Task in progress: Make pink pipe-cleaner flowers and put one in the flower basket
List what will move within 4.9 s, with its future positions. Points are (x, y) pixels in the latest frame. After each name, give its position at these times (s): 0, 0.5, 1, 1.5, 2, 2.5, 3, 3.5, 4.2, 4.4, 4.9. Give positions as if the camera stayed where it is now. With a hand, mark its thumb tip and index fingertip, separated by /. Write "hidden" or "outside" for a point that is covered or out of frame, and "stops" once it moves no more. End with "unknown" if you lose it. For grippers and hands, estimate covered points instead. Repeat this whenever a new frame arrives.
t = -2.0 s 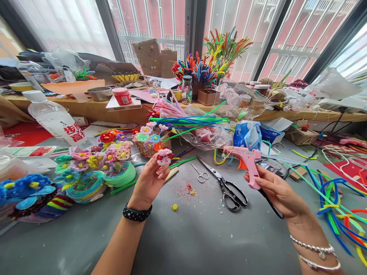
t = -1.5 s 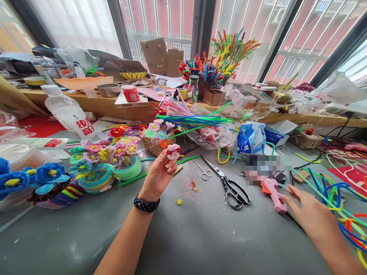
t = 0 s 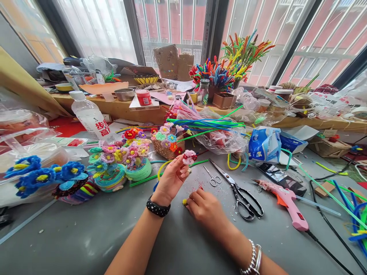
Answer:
pink pipe-cleaner flower: (189, 157) (190, 157) (206, 165) (215, 176) stops
small yellow pipe-cleaner ball: (185, 202) (183, 203) (217, 178) (220, 177) (218, 176) (219, 176) hidden hidden (217, 175) (218, 175) hidden
left hand: (184, 157)/(182, 161) (184, 158)/(184, 159) (200, 164)/(199, 167) (209, 171)/(207, 175) (210, 173)/(208, 176) (210, 172)/(208, 175) (211, 173)/(209, 176) (212, 173)/(209, 177) (209, 170)/(207, 174) (210, 171)/(207, 174) (212, 173)/(209, 175)
right hand: (188, 201)/(190, 206) (186, 201)/(187, 209) (220, 182)/(217, 181) (223, 179)/(221, 178) (222, 181)/(221, 178) (226, 180)/(225, 176) (223, 180)/(222, 178) (223, 181)/(221, 179) (229, 184)/(218, 174) (229, 180)/(222, 172) (224, 181)/(222, 178)

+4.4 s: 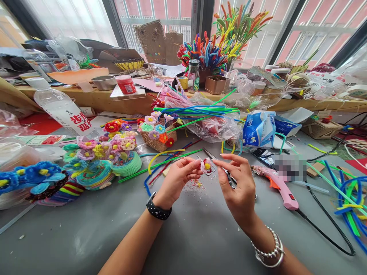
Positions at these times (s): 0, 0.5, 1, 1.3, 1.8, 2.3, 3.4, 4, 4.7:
pink pipe-cleaner flower: (207, 166) (207, 166) (208, 168) (208, 169) (197, 157) (205, 167) (215, 145) (187, 151) (158, 143)
small yellow pipe-cleaner ball: (208, 166) hidden hidden hidden (197, 158) (205, 168) (216, 145) (187, 151) hidden
left hand: (200, 162)/(198, 165) (203, 163)/(200, 166) (203, 165)/(201, 168) (203, 166)/(201, 169) (193, 159)/(194, 158) (200, 164)/(200, 168) (209, 171)/(210, 169) (201, 166)/(201, 166) (162, 147)/(166, 141)
right hand: (220, 170)/(213, 162) (215, 171)/(214, 168) (215, 171)/(213, 170) (215, 171)/(213, 170) (222, 169)/(223, 155) (207, 172)/(202, 160) (210, 168)/(208, 167) (207, 171)/(205, 168) (198, 180)/(194, 176)

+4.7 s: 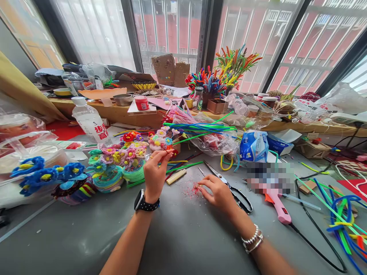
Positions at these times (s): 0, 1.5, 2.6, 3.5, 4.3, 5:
pink pipe-cleaner flower: (169, 152) (173, 170) (192, 173) (181, 168) (174, 159) (180, 161)
cream-colored lighter: (176, 176) (208, 158) (204, 155) hidden (194, 169) (189, 173)
left hand: (172, 156)/(175, 151) (173, 156)/(162, 150) (192, 169)/(192, 167) (187, 164)/(188, 166) (171, 155)/(171, 157) (177, 157)/(178, 157)
right hand: (200, 188)/(196, 185) (205, 162)/(207, 161) (189, 155)/(189, 157) unknown

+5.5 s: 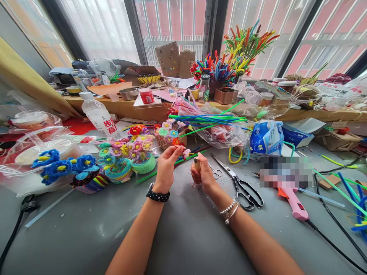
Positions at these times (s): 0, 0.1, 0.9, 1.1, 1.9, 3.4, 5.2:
pink pipe-cleaner flower: (186, 153) (187, 153) (183, 151) (183, 151) (185, 150) (178, 150) hidden
cream-colored lighter: (197, 166) (197, 166) (199, 164) (200, 164) (197, 165) (190, 161) (185, 163)
left hand: (182, 148)/(183, 148) (183, 148)/(184, 148) (178, 147)/(179, 147) (178, 147)/(178, 147) (179, 147)/(182, 147) (170, 147)/(172, 145) (192, 163)/(195, 159)
right hand: (198, 154)/(199, 172) (198, 154)/(199, 173) (200, 154)/(200, 172) (201, 153)/(201, 171) (198, 154)/(199, 173) (196, 157)/(189, 167) (327, 169)/(330, 158)

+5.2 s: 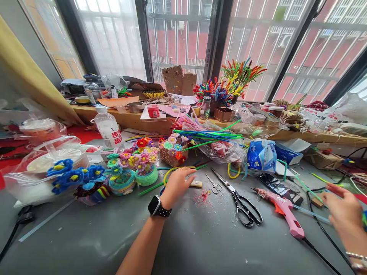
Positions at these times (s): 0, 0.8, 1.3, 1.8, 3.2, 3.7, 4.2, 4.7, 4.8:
bunch of blue and green pipe cleaners: (209, 135) (206, 134) (226, 141) stops
left hand: (195, 177)/(198, 172) (182, 182)/(183, 178) (182, 185)/(184, 176) (182, 186)/(184, 176) (179, 182)/(184, 176) (195, 137)/(195, 130) (186, 120)/(184, 116) (186, 113)/(183, 121) (186, 114)/(183, 120)
right hand: (318, 187)/(319, 177) (196, 138)/(196, 135) (192, 132)/(191, 132) (197, 128)/(195, 125) (201, 128)/(203, 128) stops

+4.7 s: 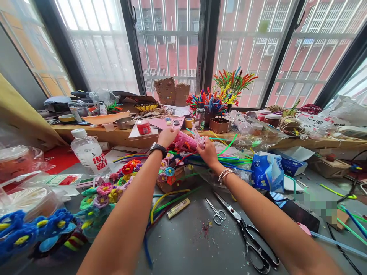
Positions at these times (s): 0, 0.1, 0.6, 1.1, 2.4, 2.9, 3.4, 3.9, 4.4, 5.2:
left hand: (179, 129)/(177, 137) (180, 130)/(177, 136) (181, 133)/(181, 134) (181, 133)/(179, 134) (179, 132)/(180, 134) (177, 130)/(176, 131) (182, 132)/(178, 129) (180, 136)/(181, 134) (182, 148)/(185, 147) (182, 145)/(186, 144)
right hand: (199, 145)/(199, 144) (199, 145)/(199, 144) (197, 146)/(198, 145) (198, 147)/(197, 146) (194, 146)/(193, 140) (195, 143)/(191, 140) (195, 145)/(194, 144) (194, 145)/(193, 143) (194, 146)/(194, 144) (187, 136)/(187, 137)

